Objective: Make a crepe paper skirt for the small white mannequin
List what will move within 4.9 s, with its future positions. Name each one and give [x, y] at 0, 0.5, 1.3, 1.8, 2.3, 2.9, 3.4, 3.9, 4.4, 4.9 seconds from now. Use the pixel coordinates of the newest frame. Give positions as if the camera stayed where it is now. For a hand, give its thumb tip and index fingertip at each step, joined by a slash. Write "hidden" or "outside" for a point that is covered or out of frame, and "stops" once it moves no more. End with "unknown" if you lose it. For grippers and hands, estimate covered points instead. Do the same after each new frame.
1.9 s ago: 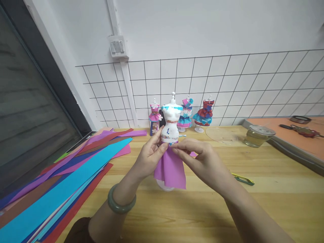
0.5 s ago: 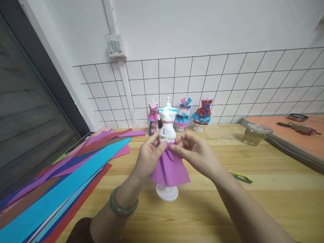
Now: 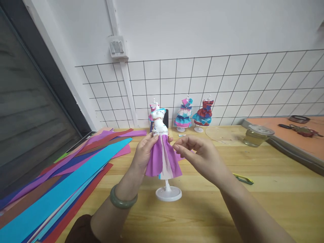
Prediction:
small white mannequin with purple crepe skirt: [163, 147] [163, 143] [158, 142] [160, 142] [156, 143] [152, 143] [152, 142] [154, 147] stops
left hand: [159, 135]/[165, 132] [163, 137]/[161, 129] [158, 135]/[154, 127] [160, 136]/[156, 127] [156, 134]/[153, 130] [151, 134]/[150, 135] [146, 132]/[148, 133] [151, 133]/[153, 134] [153, 134]/[156, 133] [152, 134]/[155, 130]
right hand: [175, 146]/[176, 150] [171, 151]/[171, 150] [168, 155]/[165, 142] [166, 155]/[166, 139] [162, 162]/[167, 135] [170, 147]/[173, 128] [174, 161]/[171, 165] [171, 155]/[164, 149] [173, 153]/[159, 149] [168, 160]/[158, 154]

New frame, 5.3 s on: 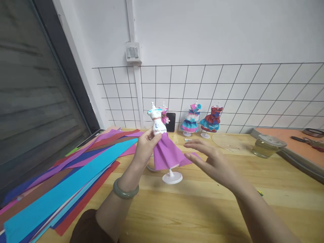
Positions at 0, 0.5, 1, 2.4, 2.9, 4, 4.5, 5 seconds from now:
small white mannequin with purple crepe skirt: [163, 143] [162, 147] [164, 145] [175, 151] [186, 160] [191, 164] [190, 163] [182, 162]
yellow and black thread snips: [260, 192] [231, 181] [223, 179] [204, 175] [213, 179] hidden hidden hidden
left hand: [162, 134]/[162, 127] [160, 133]/[163, 134] [163, 135]/[164, 131] [171, 142]/[174, 137] [188, 156]/[187, 144] [194, 165]/[192, 150] [193, 159]/[190, 150] [185, 154]/[180, 146]
right hand: [188, 155]/[183, 148] [236, 191]/[230, 189] [221, 174]/[219, 179] [202, 174]/[202, 171] [202, 172]/[198, 169] [195, 173]/[191, 173] [192, 176]/[189, 173] [205, 168]/[201, 176]

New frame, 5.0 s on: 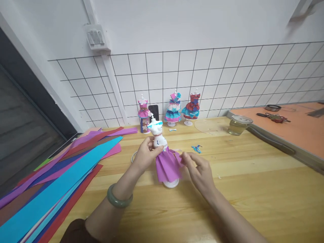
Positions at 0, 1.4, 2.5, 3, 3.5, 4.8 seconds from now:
small white mannequin with purple crepe skirt: [163, 154] [150, 147] [155, 146] [154, 146] [155, 146] [157, 147]
yellow and black thread snips: hidden [185, 165] [181, 170] stops
left hand: [164, 146]/[160, 139] [147, 139]/[147, 135] [156, 140]/[153, 133] [155, 140]/[152, 132] [155, 140]/[152, 132] [158, 143]/[155, 133]
right hand: [184, 156]/[181, 164] [181, 155]/[178, 163] [176, 159]/[174, 170] [176, 159]/[174, 170] [175, 159]/[174, 170] [176, 158]/[181, 172]

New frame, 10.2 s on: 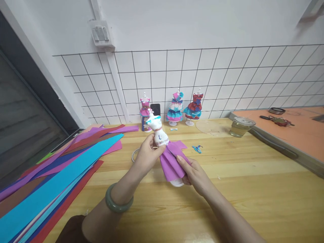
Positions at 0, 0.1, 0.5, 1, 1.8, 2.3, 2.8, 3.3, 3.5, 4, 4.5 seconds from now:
left hand: [167, 145]/[165, 135] [167, 145]/[165, 135] [167, 143]/[165, 135] [165, 140]/[165, 135] [163, 139]/[163, 135] [164, 139]/[164, 136] [165, 140]/[164, 136] [167, 140]/[165, 136] stops
right hand: [177, 157]/[182, 170] [177, 157]/[182, 170] [177, 157]/[180, 168] [177, 158]/[175, 167] [177, 160]/[178, 169] [177, 160]/[177, 167] [177, 160]/[175, 164] [178, 160]/[174, 157] stops

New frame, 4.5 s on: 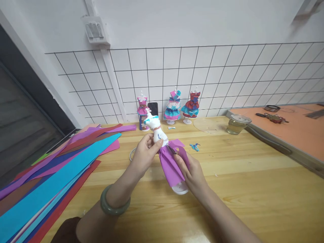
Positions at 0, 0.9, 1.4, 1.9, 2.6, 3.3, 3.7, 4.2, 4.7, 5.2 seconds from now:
small white mannequin with purple crepe skirt: [165, 151] [157, 149] [169, 159] [169, 163] [203, 153] [190, 149] [189, 149] [184, 151] [185, 152] [187, 151]
yellow and black thread snips: [175, 153] [184, 154] [188, 155] [188, 155] hidden hidden hidden hidden hidden hidden
left hand: [164, 140]/[163, 138] [156, 139]/[160, 135] [172, 152]/[176, 142] [171, 151]/[175, 143] [169, 144]/[169, 138] [182, 166]/[178, 140] [179, 169]/[181, 144] [173, 162]/[174, 166] [171, 165]/[175, 164] [168, 159]/[173, 145]
right hand: [175, 157]/[170, 154] [186, 153]/[186, 148] [172, 160]/[166, 155] [171, 162]/[166, 159] [192, 145]/[193, 151] [195, 142]/[189, 142] [193, 143]/[188, 141] [187, 146]/[183, 147] [190, 145]/[185, 146] [190, 144]/[186, 144]

